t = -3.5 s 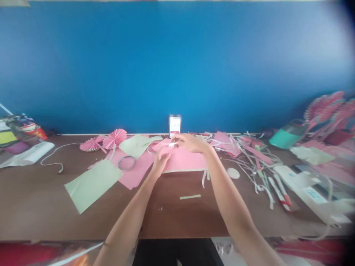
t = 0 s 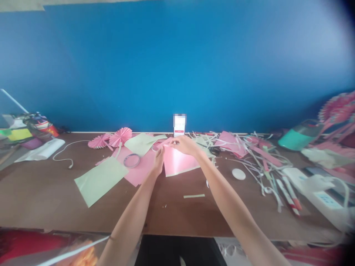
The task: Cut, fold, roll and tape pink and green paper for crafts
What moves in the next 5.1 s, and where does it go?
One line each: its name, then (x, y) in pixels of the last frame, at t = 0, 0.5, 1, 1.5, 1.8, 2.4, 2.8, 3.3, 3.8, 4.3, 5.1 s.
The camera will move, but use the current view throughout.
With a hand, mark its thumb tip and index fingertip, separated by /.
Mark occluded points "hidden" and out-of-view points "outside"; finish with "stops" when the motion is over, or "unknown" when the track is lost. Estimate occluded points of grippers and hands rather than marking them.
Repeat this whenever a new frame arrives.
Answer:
thin roll of double-sided tape: (176, 143) (177, 143) (177, 143) (177, 143) (177, 143) (176, 143) (175, 144) (181, 142) (189, 140) (193, 139) (195, 140)
right hand: (169, 144)/(169, 147) (169, 145)/(168, 146) (169, 144)/(168, 146) (170, 144)/(169, 147) (170, 145)/(168, 147) (169, 145)/(168, 147) (169, 146)/(167, 147) (178, 145)/(176, 145) (187, 144)/(185, 144) (188, 141)/(189, 140) (191, 141)/(191, 140)

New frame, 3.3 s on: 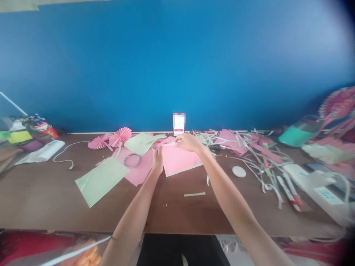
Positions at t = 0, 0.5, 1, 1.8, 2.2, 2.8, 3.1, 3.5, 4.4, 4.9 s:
thin roll of double-sided tape: (181, 140) (189, 139) (193, 137) (194, 138) stops
left hand: (162, 145)/(168, 146) (162, 145)/(166, 150) (162, 149)/(161, 156) (160, 152)/(162, 152) (160, 152)/(161, 152) (160, 152)/(160, 153) (160, 152)/(161, 153) (160, 152)/(161, 155) (176, 156)/(173, 147) (177, 158)/(173, 150)
right hand: (178, 144)/(175, 144) (187, 142)/(185, 143) (188, 140)/(189, 138) (191, 140)/(191, 138) (192, 139)/(191, 138) stops

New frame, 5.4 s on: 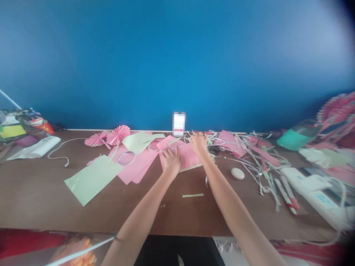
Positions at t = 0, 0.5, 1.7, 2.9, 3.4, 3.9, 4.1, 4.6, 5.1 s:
thin roll of double-sided tape: (194, 139) (194, 140) (196, 133) stops
left hand: (181, 155)/(175, 146) (184, 154)/(178, 147) (190, 143)/(188, 136) (184, 128)/(183, 130) (185, 132)/(187, 136) (180, 128)/(178, 134) (171, 128)/(170, 126) (188, 134)/(189, 138) (189, 134)/(189, 137)
right hand: (194, 140)/(191, 142) (196, 141)/(191, 143) (192, 133)/(190, 136) (193, 134)/(192, 136) (194, 134)/(190, 134) (196, 135)/(192, 135) (196, 135)/(191, 135) (197, 134)/(191, 133) (193, 133)/(192, 135)

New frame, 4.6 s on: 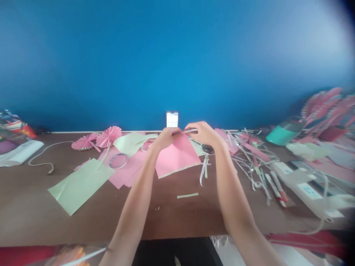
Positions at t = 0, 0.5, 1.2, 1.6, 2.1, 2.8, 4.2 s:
thin roll of double-sided tape: (191, 131) (191, 131) (192, 131) (191, 131) (187, 131) (191, 130) (191, 144)
left hand: (181, 134)/(183, 138) (183, 133)/(182, 136) (186, 136)/(183, 138) (182, 134)/(181, 136) (178, 135)/(175, 138) (178, 131)/(180, 129) (176, 128)/(176, 127)
right hand: (190, 133)/(185, 133) (187, 133)/(185, 134) (187, 133)/(185, 135) (186, 132)/(184, 135) (184, 127)/(181, 132) (191, 129)/(183, 128) (178, 143)/(179, 144)

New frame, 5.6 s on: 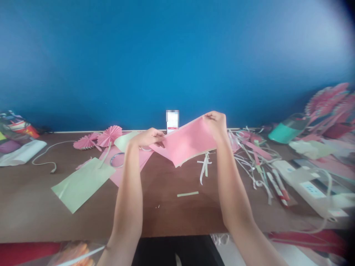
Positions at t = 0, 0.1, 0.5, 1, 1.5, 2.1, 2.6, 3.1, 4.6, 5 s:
pink paper sheet with green edge: (187, 140) (188, 140) (172, 140) (172, 141) (171, 142) (171, 145) (169, 144) (169, 144) (170, 143) (185, 137)
left hand: (168, 141)/(168, 142) (167, 137)/(166, 139) (166, 120)/(166, 125) (176, 123)/(178, 126) (174, 122)/(178, 126) (173, 125)/(174, 132) (175, 124)/(176, 128) (173, 125)/(176, 128) (172, 121)/(175, 125) (174, 122)/(178, 124)
right hand: (204, 117)/(204, 118) (205, 117)/(205, 118) (207, 110)/(203, 107) (178, 122)/(172, 122) (178, 121)/(174, 123) (178, 124)/(176, 127) (178, 122)/(174, 126) (178, 123)/(175, 127) (177, 124)/(175, 124) (182, 118)/(176, 119)

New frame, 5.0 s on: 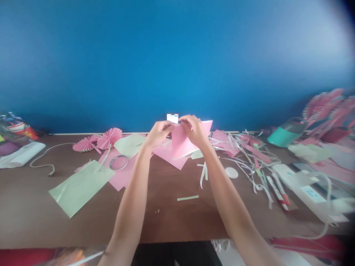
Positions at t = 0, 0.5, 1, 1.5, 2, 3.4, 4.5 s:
pink paper sheet with green edge: (186, 140) (174, 149) (173, 150) (174, 150) (173, 150) (163, 138) (158, 156)
white tape backing strip: hidden hidden hidden hidden hidden (203, 120) (188, 140)
left hand: (176, 126)/(179, 127) (175, 125)/(176, 128) (173, 126)/(177, 129) (174, 126)/(177, 129) (174, 127)/(177, 130) (139, 122)/(142, 127) (150, 133)/(153, 134)
right hand: (183, 122)/(178, 122) (179, 126)/(172, 119) (180, 126)/(174, 115) (179, 126)/(173, 115) (179, 126)/(173, 116) (225, 119)/(222, 110) (190, 145)/(185, 138)

